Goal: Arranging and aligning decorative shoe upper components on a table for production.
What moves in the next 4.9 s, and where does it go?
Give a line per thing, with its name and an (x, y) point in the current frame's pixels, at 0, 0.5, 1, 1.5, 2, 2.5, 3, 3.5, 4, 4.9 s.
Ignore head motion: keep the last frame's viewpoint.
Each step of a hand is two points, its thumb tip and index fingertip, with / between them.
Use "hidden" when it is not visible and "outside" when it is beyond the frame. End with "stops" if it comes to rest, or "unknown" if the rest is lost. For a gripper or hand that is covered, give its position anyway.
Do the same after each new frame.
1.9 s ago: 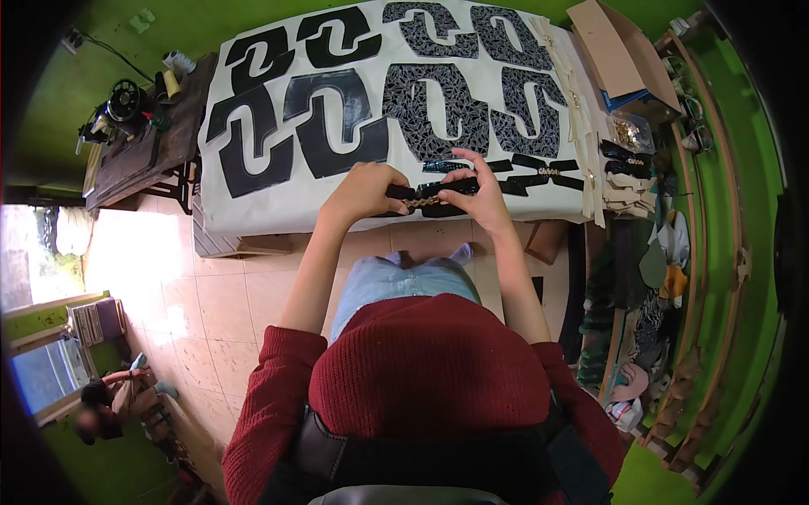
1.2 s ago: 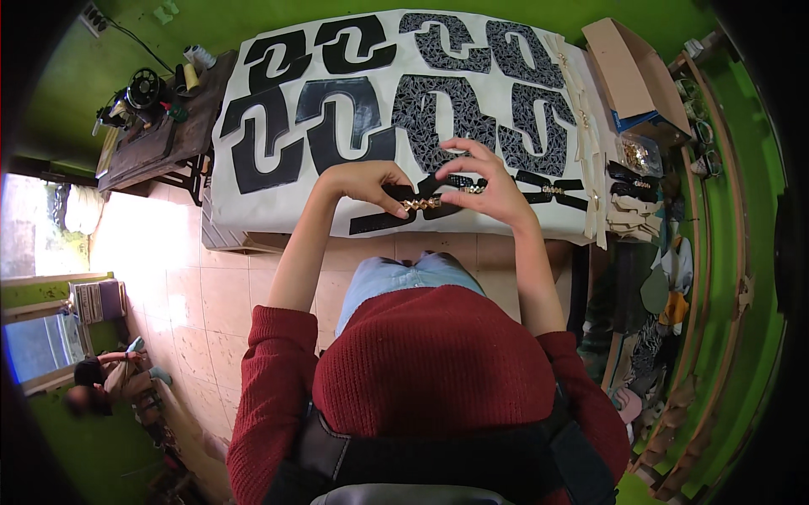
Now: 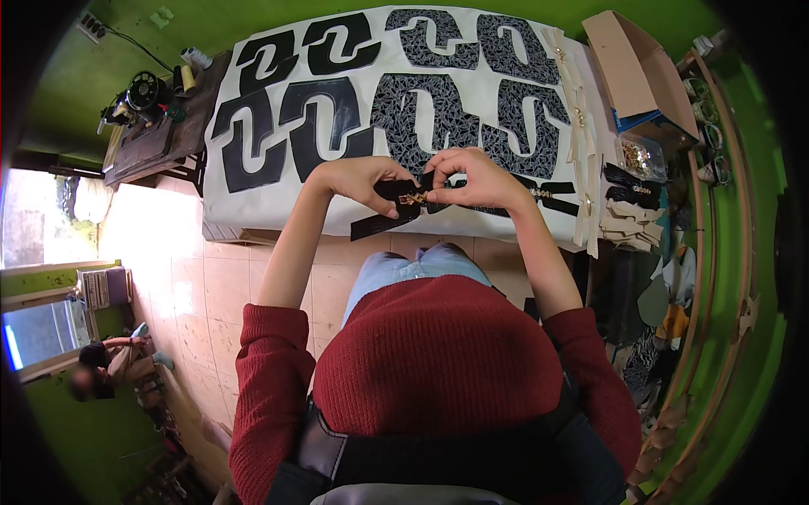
black glossy strap upper with gold ornament: (413, 198) (422, 199) (425, 203) (411, 213) (374, 196) (349, 212) (347, 217) (356, 194) (371, 192) (355, 193)
left hand: (394, 220)/(411, 207) (405, 220)/(419, 211) (412, 215)/(413, 212) (397, 224)/(400, 220) (374, 209)/(374, 197) (351, 227)/(356, 217) (353, 224)/(353, 219) (357, 200)/(360, 191) (374, 201)/(377, 187) (338, 223)/(355, 208)
right hand: (433, 201)/(442, 191) (437, 203)/(444, 193) (437, 208)/(458, 193) (416, 221)/(414, 217) (386, 207)/(396, 196) (359, 228)/(370, 223) (369, 229)/(383, 214) (403, 196)/(411, 199) (415, 203)/(424, 193) (399, 220)/(402, 205)

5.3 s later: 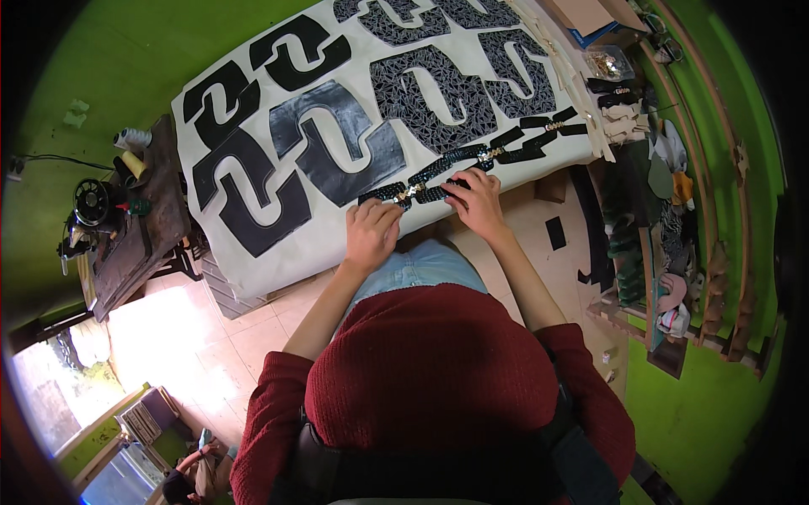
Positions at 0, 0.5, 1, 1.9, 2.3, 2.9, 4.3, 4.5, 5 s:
black glossy strap upper with gold ornament: hidden hidden hidden (619, 91) (619, 91) (617, 92) (564, 84) (523, 110) (414, 198)
left hand: (394, 226)/(399, 205) (415, 213)/(418, 183) (410, 214)/(412, 184) (412, 204)/(401, 169) (522, 148)/(515, 114) (603, 119)/(609, 104) (540, 105)/(544, 73) (514, 122)/(493, 101) (403, 207)/(393, 189)
right hand: (450, 201)/(445, 187) (424, 201)/(426, 171) (424, 199)/(429, 171) (427, 186)/(428, 169) (530, 142)/(524, 123) (614, 105)/(610, 88) (573, 101)/(563, 83) (541, 123)/(529, 105) (431, 191)/(425, 182)

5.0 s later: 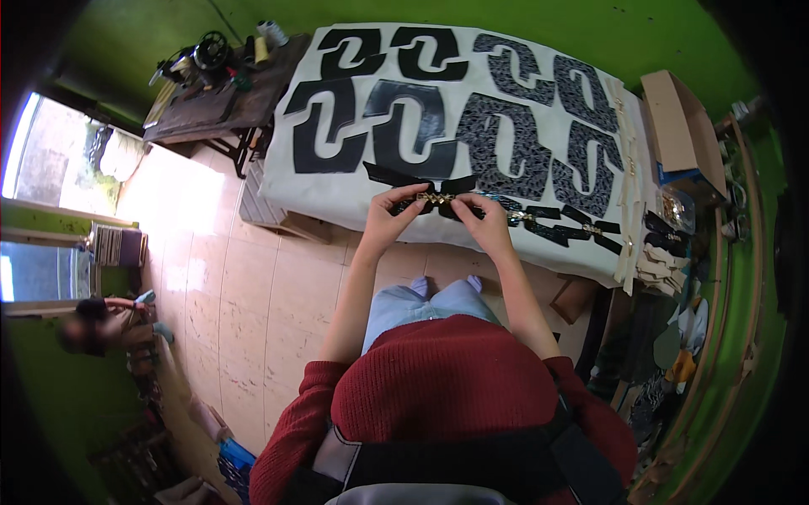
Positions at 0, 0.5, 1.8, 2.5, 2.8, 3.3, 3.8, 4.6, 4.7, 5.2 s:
black glossy strap upper with gold ornament: (434, 198) (385, 211) (368, 200) stops
left hand: (423, 203)/(425, 186) (371, 213)/(369, 195) (353, 211)/(356, 192) (338, 211)/(343, 187) (335, 208)/(337, 186) (354, 218)/(365, 196) (357, 213)/(366, 194) (361, 212)/(367, 196) (360, 215)/(366, 198) (356, 210)/(363, 191)
right hand: (452, 207)/(454, 201) (403, 217)/(409, 215) (387, 215)/(389, 209) (387, 211)/(388, 207) (388, 210)/(389, 207) (387, 212)/(388, 208) (374, 216)/(379, 195) (388, 219)/(392, 201) stops

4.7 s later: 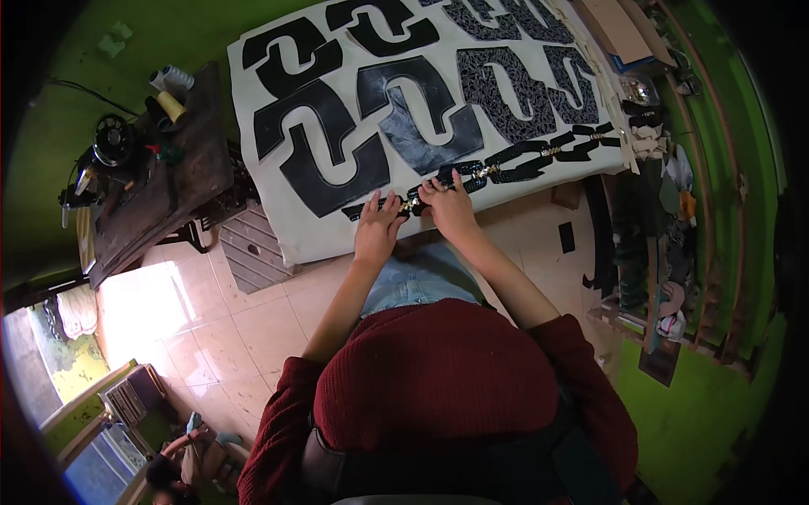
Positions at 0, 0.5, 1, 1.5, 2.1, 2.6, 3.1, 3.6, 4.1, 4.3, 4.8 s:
black glossy strap upper with gold ornament: hidden hidden hidden (645, 113) (645, 113) (645, 113) (640, 114) (652, 110) (649, 115) (646, 120) (646, 163)
left hand: (402, 220)/(398, 200) (399, 218)/(395, 195) (322, 208)/(323, 189) (491, 191)/(499, 151) (605, 185)/(614, 155) (623, 142)/(625, 116) (627, 128)/(626, 111) (640, 113)/(614, 86) (635, 113)/(611, 96) (631, 118)/(605, 102) (633, 170)/(577, 121)
right hand: (429, 208)/(421, 190) (435, 209)/(424, 188) (444, 213)/(442, 190) (503, 194)/(507, 164) (612, 188)/(617, 165) (633, 143)/(636, 124) (637, 125)/(638, 114) (653, 111)/(655, 101) (646, 127)/(647, 113) (640, 131)/(640, 117) (637, 157)/(630, 149)

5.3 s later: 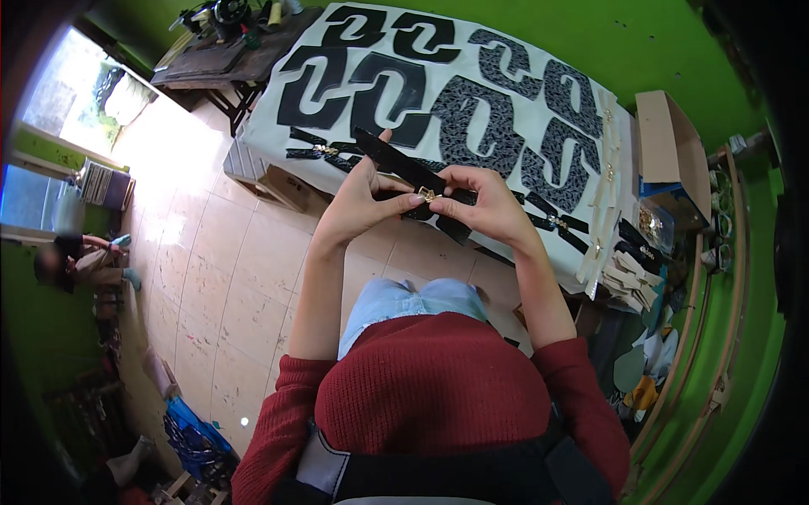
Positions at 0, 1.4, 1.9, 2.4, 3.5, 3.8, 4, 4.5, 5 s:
black glossy strap upper with gold ornament: (426, 194) (328, 97) (285, 113) (284, 139) (292, 144) (287, 142) (288, 140) (281, 138) (281, 138)
left hand: (419, 200)/(385, 135) (335, 106)/(337, 120) (284, 116)/(288, 126) (274, 153)/(271, 139) (294, 164)/(301, 135) (290, 164)/(297, 136) (288, 162)/(297, 138) (322, 169)/(345, 152) (466, 253)/(496, 231)
right hand: (432, 206)/(435, 195) (341, 118)/(349, 117) (334, 125)/(338, 126) (324, 143)/(328, 144) unknown

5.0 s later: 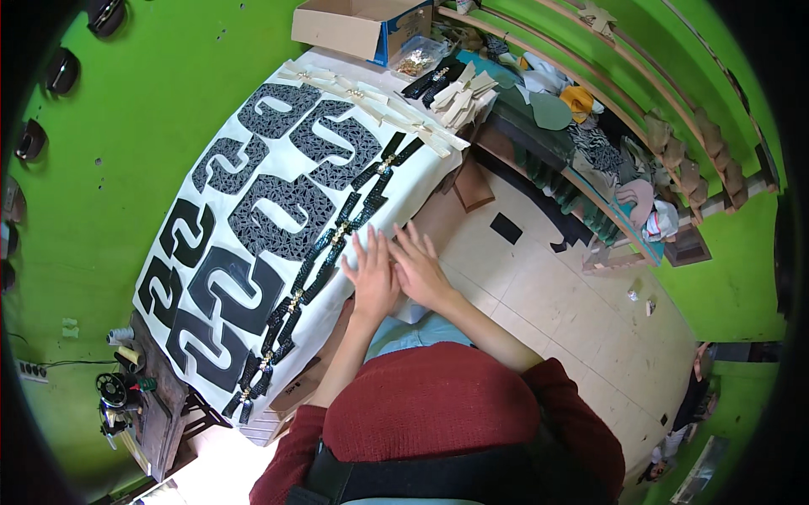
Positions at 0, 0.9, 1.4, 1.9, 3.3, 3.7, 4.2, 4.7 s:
black glossy strap upper with gold ornament: (437, 76) (437, 76) (437, 81) (439, 79) (389, 164) (391, 160) (388, 168) (389, 173)
left hand: (390, 266)/(377, 233) (437, 136)/(434, 115) (435, 103)/(425, 97) (430, 97)/(423, 90) (381, 196)/(375, 191) (388, 190)/(384, 185) (384, 196)/(381, 190) (386, 202)/(383, 196)
right hand: (398, 267)/(386, 237) (446, 124)/(439, 103) (451, 95)/(442, 82) (448, 91)/(439, 71) (412, 168)/(391, 158) unknown

